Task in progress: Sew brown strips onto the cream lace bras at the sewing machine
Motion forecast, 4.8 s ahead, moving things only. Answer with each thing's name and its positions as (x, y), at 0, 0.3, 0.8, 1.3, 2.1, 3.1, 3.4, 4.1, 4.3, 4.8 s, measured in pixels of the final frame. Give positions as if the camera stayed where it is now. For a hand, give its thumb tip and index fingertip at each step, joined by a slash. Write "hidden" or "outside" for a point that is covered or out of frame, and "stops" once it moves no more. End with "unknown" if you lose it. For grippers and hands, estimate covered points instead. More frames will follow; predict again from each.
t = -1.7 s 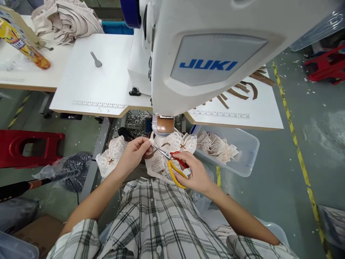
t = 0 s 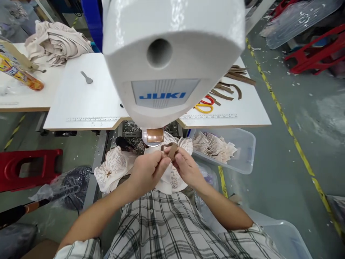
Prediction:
cream lace bra with brown straps: (168, 173) (169, 154) (166, 146) (166, 144) (166, 145) (160, 147) (159, 153) (183, 196) (186, 210) (167, 205)
left hand: (168, 159)/(163, 168) (156, 147)/(157, 141) (150, 141)/(152, 134) (150, 140)/(152, 133) (150, 139)/(151, 136) (142, 141)/(144, 137) (142, 143)/(146, 139) (167, 193)/(166, 190) (170, 206)/(167, 199) (150, 201)/(150, 194)
right hand: (175, 155)/(162, 153) (165, 130)/(168, 131) (157, 117)/(159, 117) (158, 117)/(159, 117) (160, 116)/(159, 117) (160, 122)/(157, 119) (164, 128)/(163, 127) (179, 216)/(176, 223) (184, 237)/(181, 250) (162, 237)/(155, 242)

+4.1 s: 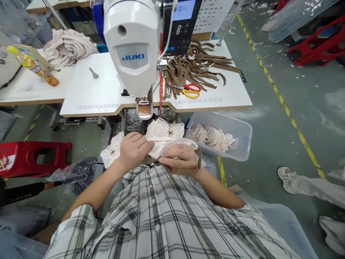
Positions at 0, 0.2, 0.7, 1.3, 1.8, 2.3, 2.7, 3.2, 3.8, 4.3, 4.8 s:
cream lace bra with brown straps: (164, 148) (164, 153) (151, 151) (149, 148) (149, 141) (159, 154) (152, 147) (159, 143) (151, 134) (147, 135) (147, 133)
left hand: (152, 146)/(153, 146) (153, 152)/(152, 150) (139, 151)/(141, 149) (121, 143)/(133, 150) (120, 130)/(117, 128) (156, 142)/(158, 148) (139, 132)/(138, 135) (93, 129)/(87, 132) (68, 115)/(68, 117) (138, 128)/(138, 136) (146, 138)/(150, 142)
right hand: (161, 161)/(158, 165) (161, 169)/(158, 174) (146, 169)/(141, 172) (170, 138)/(173, 138) (173, 142)/(175, 144) (157, 149)/(156, 141) (158, 147)/(161, 150) (174, 141)/(173, 147) (177, 129)/(184, 130) (144, 133)/(144, 133) (152, 120)/(152, 125)

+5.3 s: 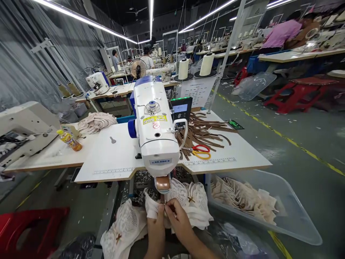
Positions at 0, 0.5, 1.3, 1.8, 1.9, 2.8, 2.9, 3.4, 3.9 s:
cream lace bra with brown straps: (162, 205) (167, 210) (160, 204) (162, 202) (163, 206) (169, 204) (168, 204) (167, 205) (162, 193)
left hand: (163, 204)/(164, 201) (167, 211)/(166, 212) (170, 210)/(170, 207) (174, 209)/(173, 208) (174, 209)/(173, 208) (179, 209)/(177, 208) (178, 208)/(176, 208) (173, 202)/(172, 200) (164, 215)/(157, 186)
right hand: (168, 206)/(167, 209) (180, 207)/(179, 208) (173, 210)/(173, 211) (176, 213)/(176, 217) (176, 213)/(177, 217) (181, 212)/(180, 210) (180, 210)/(181, 212) (180, 207)/(182, 210) (173, 186)/(179, 188)

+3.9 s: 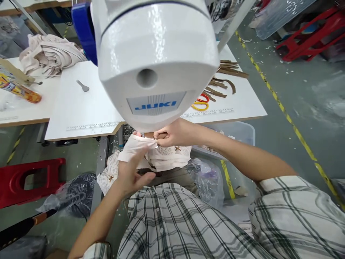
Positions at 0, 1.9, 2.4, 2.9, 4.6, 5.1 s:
cream lace bra with brown straps: (148, 151) (148, 146) (150, 147) (153, 145) (162, 168) (160, 164)
left hand: (150, 173)/(142, 143) (155, 154)/(151, 136) (158, 151)/(150, 136) (159, 150)/(153, 134) (155, 159)/(155, 166) (155, 159)/(153, 164)

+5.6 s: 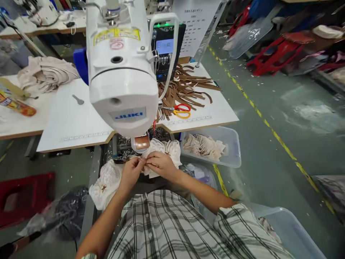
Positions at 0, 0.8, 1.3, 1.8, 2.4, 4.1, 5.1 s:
red and yellow scissors: (180, 111) (171, 171) (162, 173) (152, 173) (178, 136) hidden hidden
cream lace bra with brown straps: (149, 165) (145, 167) (141, 168) (138, 169) (141, 165) (140, 150) (139, 150)
left hand: (144, 160)/(142, 168) (137, 158)/(140, 165) (135, 163)/(137, 169) (134, 161)/(135, 169) (131, 159)/(135, 166) (148, 162)/(141, 144) (145, 158)/(138, 143)
right hand: (148, 160)/(146, 160) (175, 173)/(171, 164) (163, 177)/(159, 169) (154, 177)/(149, 167) (177, 142)/(175, 133) (143, 130)/(145, 131) (141, 126)/(142, 128)

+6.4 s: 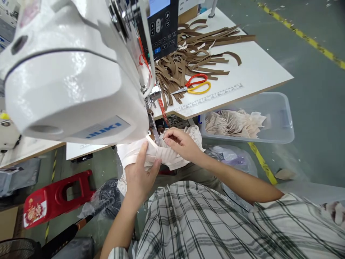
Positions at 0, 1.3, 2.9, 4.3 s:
cream lace bra with brown straps: (154, 153) (179, 172) (195, 154) (192, 210)
left hand: (157, 160)/(145, 143) (169, 179)/(171, 161) (147, 160)/(144, 151) (169, 187)/(172, 176)
right hand: (164, 139)/(164, 141) (175, 171)/(177, 173) (312, 135)/(271, 123) (184, 211)/(182, 201)

